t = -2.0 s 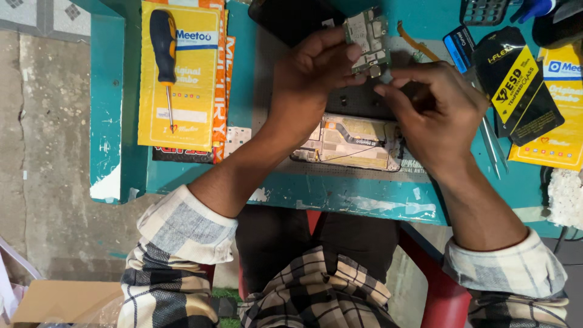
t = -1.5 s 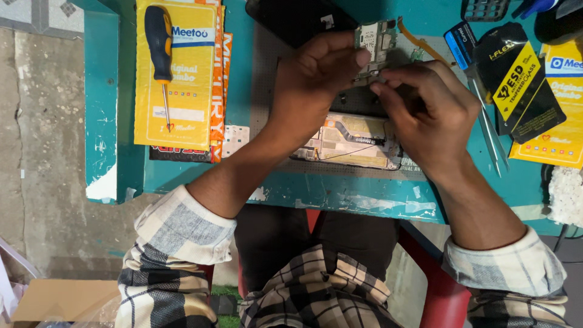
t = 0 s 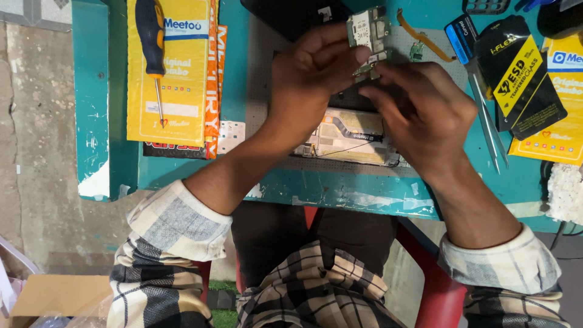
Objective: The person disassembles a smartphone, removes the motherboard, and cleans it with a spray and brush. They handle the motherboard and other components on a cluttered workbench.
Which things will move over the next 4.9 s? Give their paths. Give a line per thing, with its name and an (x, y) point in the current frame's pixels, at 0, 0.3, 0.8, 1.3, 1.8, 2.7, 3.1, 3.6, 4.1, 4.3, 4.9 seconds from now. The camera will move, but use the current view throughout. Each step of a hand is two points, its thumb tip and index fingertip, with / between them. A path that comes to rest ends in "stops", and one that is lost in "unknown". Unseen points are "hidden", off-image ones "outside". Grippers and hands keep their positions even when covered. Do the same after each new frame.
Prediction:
green phone motherboard with metal shields: (368, 43) (368, 51) (404, 57) (406, 62) (405, 63) (380, 57) (366, 40) (358, 39) (363, 42) (364, 43) (366, 45)
left hand: (359, 58)/(360, 29) (357, 54)/(354, 19) (378, 73)/(380, 69) (383, 84)/(384, 74) (376, 78)/(384, 53) (372, 69)/(377, 59) (357, 54)/(363, 34) (354, 50)/(360, 34) (359, 54)/(364, 39) stops
right hand: (371, 87)/(383, 70) (382, 81)/(394, 69) (438, 55)/(439, 44) (443, 58)/(439, 50) (428, 67)/(441, 56) (400, 82)/(407, 74) (397, 73)/(402, 59) (386, 107)/(379, 96) (386, 109)/(390, 97) (388, 107)/(389, 95) (404, 98)/(401, 87)

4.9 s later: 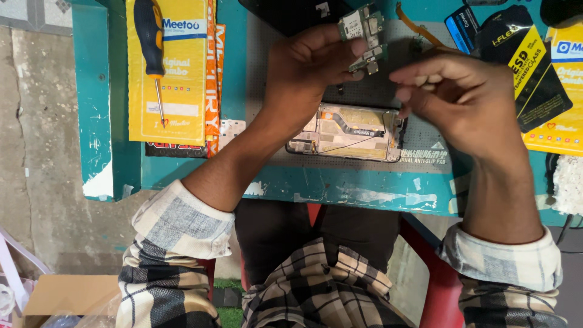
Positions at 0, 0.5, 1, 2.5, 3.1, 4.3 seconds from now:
green phone motherboard with metal shields: (363, 40) (368, 42) (372, 42) (384, 53) (382, 52) (367, 42)
left hand: (359, 50)/(363, 35) (361, 53)/(367, 39) (364, 57)/(371, 41) (372, 69)/(380, 50) (370, 68)/(378, 49) (360, 55)/(367, 35)
right hand: (403, 92)/(400, 81) (400, 65)/(403, 48) (399, 66)/(418, 46) (391, 76)/(416, 25) (390, 77)/(411, 28) (419, 71)/(427, 55)

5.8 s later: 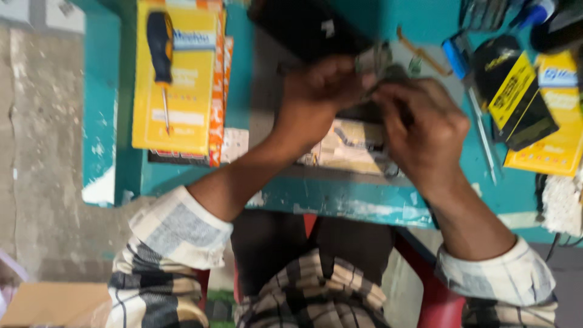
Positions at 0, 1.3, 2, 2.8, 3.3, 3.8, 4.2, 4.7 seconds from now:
green phone motherboard with metal shields: (375, 66) (373, 59) (372, 55) (380, 49) (345, 24) (356, 32) stops
small black camera module: hidden hidden hidden hidden (403, 80) (424, 65) (415, 76) (384, 102)
left hand: (366, 83)/(369, 76) (366, 71)/(375, 67) (368, 66)/(373, 63) (370, 63)/(380, 52) (341, 42)/(346, 18) (349, 44)/(353, 28) stops
right hand: (383, 94)/(386, 90) (378, 90)/(386, 79) (376, 93)/(387, 80) (387, 96)/(395, 76) (405, 82)/(416, 77) (432, 67)/(436, 69) (430, 72)/(433, 70) (394, 112)/(394, 102)

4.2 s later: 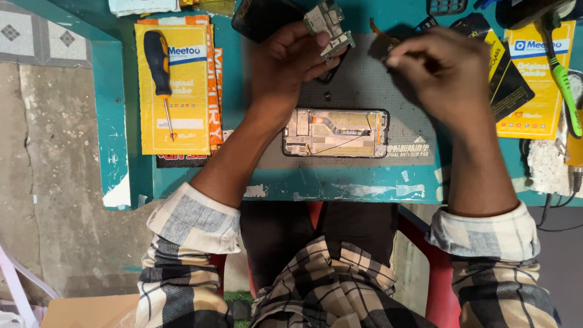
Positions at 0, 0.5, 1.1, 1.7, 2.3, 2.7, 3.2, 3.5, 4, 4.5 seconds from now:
green phone motherboard with metal shields: (329, 30) (328, 29) (332, 31) (337, 35) (347, 44) (354, 48) (370, 65) (370, 72) (367, 75) (367, 81)
small black camera module: (386, 61) (362, 88) (363, 88) (363, 88) (363, 88) (363, 88) hidden hidden hidden hidden
left hand: (322, 40)/(327, 26) (323, 40)/(327, 26) (326, 41)/(331, 30) (330, 47)/(335, 33) (333, 55)/(344, 38) (339, 58)/(347, 36) (345, 65)/(356, 70) (353, 76)/(355, 89) (356, 72)/(361, 64) (352, 74)/(354, 57)
right hand: (398, 56)/(400, 53) (371, 96)/(370, 87) (398, 76)/(400, 66) (393, 78)/(397, 71) (396, 61)/(400, 54) (369, 73)/(374, 43) (387, 62)/(392, 55) (389, 61)/(392, 58) (386, 63)/(387, 55) (383, 69)/(386, 57)

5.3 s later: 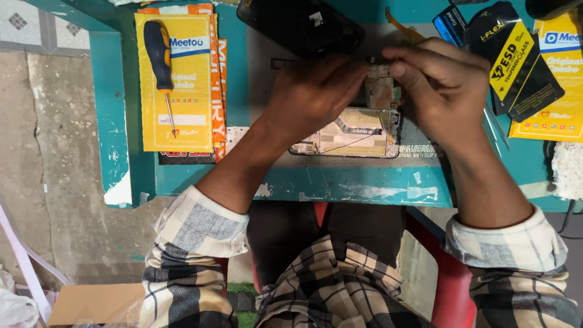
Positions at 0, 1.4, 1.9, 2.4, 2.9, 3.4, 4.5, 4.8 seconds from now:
green phone motherboard with metal shields: (381, 86) (380, 91) (389, 82) (400, 82) (377, 73) (379, 60) (366, 104) (366, 109)
left hand: (360, 79)/(363, 66) (359, 85)/(359, 69) (361, 78)/(366, 64) (372, 92)/(368, 74) (371, 87)/(377, 50) (371, 85)/(376, 49) (364, 107)/(373, 90) (363, 115)/(370, 93)
right hand: (394, 62)/(391, 48) (394, 67)/(388, 58) (402, 55)/(401, 40) (412, 52)/(410, 42) (399, 62)/(395, 55) (401, 56)/(409, 41) (384, 111)/(400, 84) (386, 117)/(405, 96)

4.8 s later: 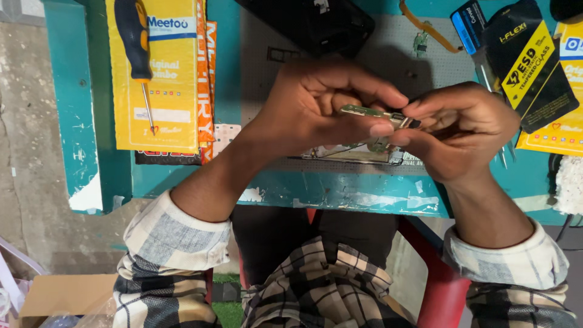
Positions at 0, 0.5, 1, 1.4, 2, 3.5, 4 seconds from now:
green phone motherboard with metal shields: (378, 118) (380, 126) (395, 117) (393, 103) (389, 95) (424, 8) (433, 25)
left hand: (379, 129)/(387, 103) (373, 158)/(396, 98) (382, 168)/(408, 91) (374, 144)/(393, 82) (379, 122)/(397, 75) (302, 4)/(316, 14) (367, 53)/(368, 33)
right hand: (399, 127)/(422, 104) (406, 127)/(430, 102) (417, 123)/(452, 102) (415, 133)/(456, 103) (411, 129)/(455, 100) (448, 7)/outside (463, 15)/outside

